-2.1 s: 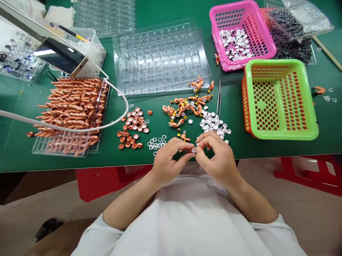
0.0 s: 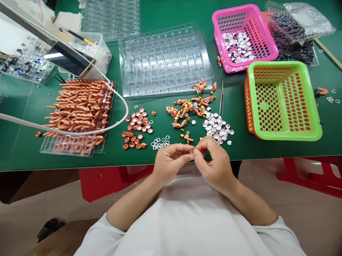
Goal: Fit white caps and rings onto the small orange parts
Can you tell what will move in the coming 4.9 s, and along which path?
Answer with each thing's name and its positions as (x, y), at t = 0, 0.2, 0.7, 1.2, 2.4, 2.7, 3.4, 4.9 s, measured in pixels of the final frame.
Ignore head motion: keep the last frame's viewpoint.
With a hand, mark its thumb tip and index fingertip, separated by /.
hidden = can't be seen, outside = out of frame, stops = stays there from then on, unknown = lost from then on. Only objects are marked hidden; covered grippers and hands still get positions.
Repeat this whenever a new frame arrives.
small white round cap: hidden hidden (192, 151) hidden hidden (188, 149) (189, 148) (174, 146)
round copper-orange cup piece: (192, 151) (193, 152) (192, 152) (191, 155) (190, 152) (188, 150) (189, 149) (174, 146)
left hand: (195, 156)/(192, 149) (194, 156)/(193, 149) (192, 155)/(193, 147) (190, 158)/(194, 152) (190, 157)/(192, 151) (188, 151)/(189, 146) (190, 151)/(190, 147) (174, 148)/(173, 144)
right hand: (198, 151)/(198, 156) (198, 151)/(199, 156) (197, 149)/(197, 154) (195, 156)/(194, 161) (195, 153)/(193, 158) (196, 151)/(189, 153) (197, 156)/(188, 151) (215, 150)/(209, 146)

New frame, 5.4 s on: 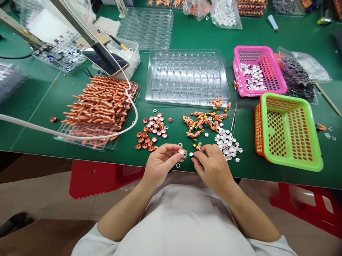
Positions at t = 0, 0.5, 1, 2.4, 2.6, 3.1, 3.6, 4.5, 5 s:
small white round cap: (181, 151) (181, 152) (190, 156) hidden hidden hidden hidden hidden hidden
round copper-orange cup piece: (181, 152) (181, 153) (190, 157) (209, 162) (209, 162) (207, 164) (206, 164) (205, 163) (204, 162)
orange figure limb with yellow band: (198, 158) (198, 158) (213, 171) (214, 167) (214, 167) (212, 169) (214, 174) (213, 172) (212, 168)
left hand: (182, 154)/(181, 150) (181, 154)/(181, 150) (191, 158)/(192, 155) (207, 165)/(214, 161) (207, 165)/(213, 160) (205, 167)/(213, 163) (207, 167)/(209, 160) (203, 174)/(212, 173) (204, 165)/(204, 159)
right hand: (196, 157)/(195, 158) (199, 155)/(197, 158) (211, 164)/(212, 170) (212, 163)/(214, 167) (211, 163)/(213, 166) (209, 162)/(212, 167) (207, 162)/(210, 162) (205, 174)/(208, 169) (211, 166)/(208, 159)

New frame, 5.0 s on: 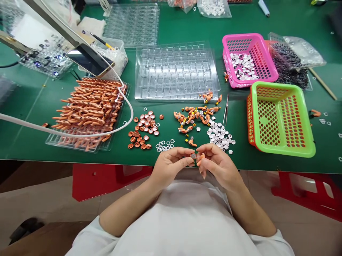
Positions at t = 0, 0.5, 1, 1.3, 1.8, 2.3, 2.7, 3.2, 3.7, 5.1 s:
orange figure limb with yellow band: (200, 161) (201, 158) (202, 162) (201, 164) (204, 166) (204, 169) (202, 162) (204, 161) (203, 160) (203, 156)
left hand: (193, 159)/(194, 153) (196, 155)/(196, 151) (197, 159)/(197, 158) (200, 159)/(201, 156) (202, 165)/(206, 159) (204, 165)/(207, 161) (198, 163)/(203, 156) (197, 162)/(199, 157) (200, 159)/(197, 158) (200, 157)/(200, 153)
right hand: (201, 159)/(198, 152) (201, 160)/(200, 155) (201, 164)/(200, 160) (204, 160)/(202, 162) (204, 159)/(203, 163) (204, 160)/(202, 164) (203, 159)/(204, 164) (202, 162)/(202, 161) (202, 163)/(201, 159) (203, 159)/(201, 152)

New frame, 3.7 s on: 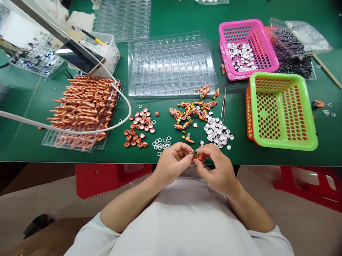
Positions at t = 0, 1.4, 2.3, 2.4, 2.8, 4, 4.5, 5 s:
round copper-orange cup piece: (193, 156) (195, 154) (196, 157) (196, 158) (193, 169) (200, 154) hidden hidden
orange figure limb with yellow band: (199, 157) (200, 153) (198, 162) (198, 163) (195, 171) (204, 157) (206, 152) (203, 156)
left hand: (196, 156)/(193, 154) (196, 154)/(197, 150) (196, 159)/(199, 153) (196, 161)/(199, 154) (194, 171)/(194, 165) (197, 153)/(200, 151) (197, 155)/(204, 153) (203, 160)/(206, 152)
right hand: (199, 160)/(197, 155) (200, 155)/(197, 148) (201, 158)/(200, 159) (200, 159)/(199, 161) (197, 167)/(195, 172) (210, 156)/(206, 150) (212, 156)/(210, 154) (212, 158)/(207, 155)

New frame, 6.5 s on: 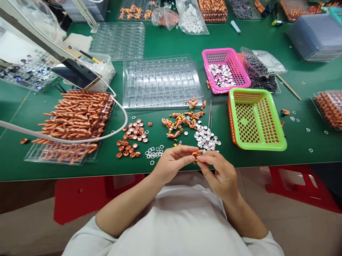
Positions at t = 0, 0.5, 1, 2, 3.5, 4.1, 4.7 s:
orange figure limb with yellow band: (196, 156) (196, 155) (194, 156) (190, 161) (188, 152) (194, 151) (192, 155)
left hand: (195, 158)/(198, 150) (196, 158)/(196, 152) (194, 158)/(197, 151) (190, 161)/(194, 158) (190, 151)/(190, 149) (194, 149)/(195, 147) (195, 153)/(196, 150)
right hand: (201, 164)/(197, 160) (200, 162)/(199, 162) (199, 162)/(195, 160) (194, 162)/(191, 161) (190, 166)/(189, 160) (197, 160)/(193, 156) (196, 162)/(194, 155)

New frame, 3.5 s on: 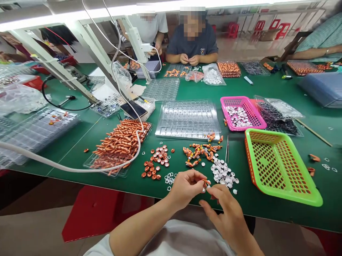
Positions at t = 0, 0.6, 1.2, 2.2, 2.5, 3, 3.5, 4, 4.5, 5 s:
orange figure limb with yellow band: (206, 183) (211, 184) (209, 188) (211, 188) (211, 192) (211, 198) (213, 200) (211, 199) (211, 200) (208, 197)
left hand: (207, 183)/(207, 181) (212, 182)/(212, 180) (212, 186)/(213, 183) (208, 191)/(213, 185) (210, 192)/(212, 189) (208, 200)/(213, 198) (209, 203)/(214, 200) (208, 203)/(213, 200) (207, 203)/(213, 200) (202, 199)/(211, 197)
right hand: (207, 200)/(207, 192) (214, 195)/(210, 189) (212, 196)/(211, 189) (212, 196)/(212, 187) (214, 198)/(212, 191) (214, 202)/(211, 193) (216, 203)/(213, 195) (214, 204)/(212, 196) (213, 206)/(213, 197) (212, 204)/(208, 194)

